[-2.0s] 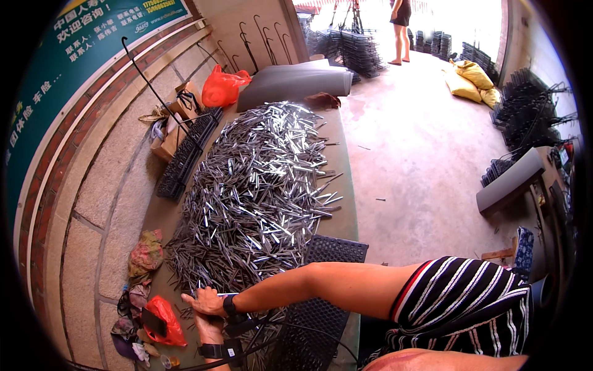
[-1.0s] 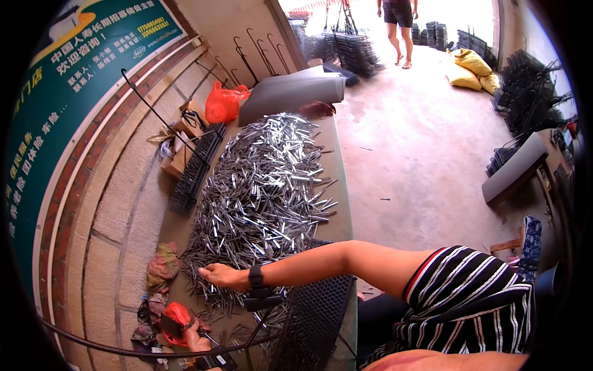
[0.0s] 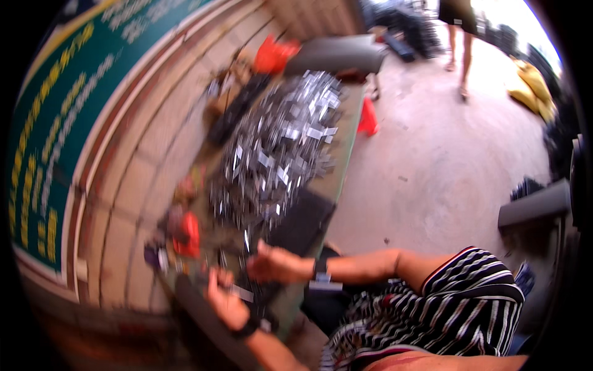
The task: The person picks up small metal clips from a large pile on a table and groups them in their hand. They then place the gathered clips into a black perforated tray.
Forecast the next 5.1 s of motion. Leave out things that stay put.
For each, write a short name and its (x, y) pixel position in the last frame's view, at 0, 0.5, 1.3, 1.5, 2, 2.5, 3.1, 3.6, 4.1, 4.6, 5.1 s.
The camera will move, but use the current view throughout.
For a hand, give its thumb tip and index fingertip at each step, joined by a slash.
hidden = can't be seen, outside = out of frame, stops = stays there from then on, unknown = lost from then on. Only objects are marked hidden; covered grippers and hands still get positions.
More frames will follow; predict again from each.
bundle of metal clips: (232, 289) (253, 268) (243, 279) (254, 266) (291, 269) (299, 275) (291, 280) (297, 284) (287, 284) stops
left hand: (214, 273)/(218, 270) (257, 259)/(244, 257) (246, 267)/(236, 264) (255, 257)/(241, 256) (295, 261)/(272, 258) (303, 270)/(284, 267) (293, 273)/(289, 270) (306, 279)/(305, 278) (293, 276)/(290, 274) (296, 277)/(293, 274) (297, 277)/(295, 273)
right hand: (260, 241)/(249, 264) (284, 244)/(267, 263) (260, 206)/(255, 217) (282, 244)/(268, 260) (294, 250)/(290, 261) (302, 261)/(293, 269) (297, 263)/(292, 271) (286, 271)/(287, 271) (271, 256)/(275, 257) (275, 252)/(280, 255) (279, 258)/(283, 258)

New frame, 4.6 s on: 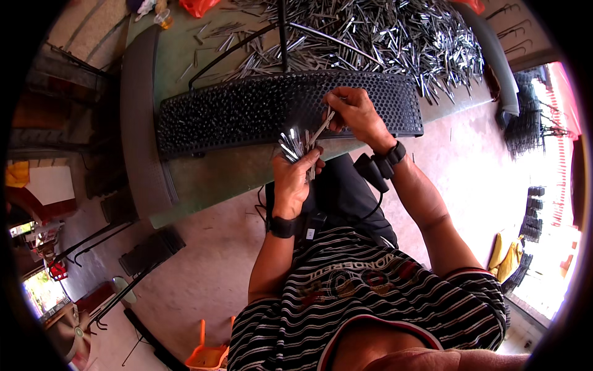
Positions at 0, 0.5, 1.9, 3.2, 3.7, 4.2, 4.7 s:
bundle of metal clips: (297, 148) (300, 150) (288, 153) (292, 147) (283, 156) (285, 154) (275, 151)
left hand: (317, 149)/(313, 141) (319, 151)/(317, 142) (305, 148)/(300, 141) (308, 146)/(301, 136) (298, 146)/(289, 136) (302, 148)/(295, 139) (294, 143)/(285, 135)
right hand: (327, 97)/(323, 104) (324, 108)/(324, 113) (318, 88)/(320, 82) (324, 82)/(328, 77) (314, 89)/(316, 85) (314, 86)/(318, 85) (323, 98)/(322, 95)

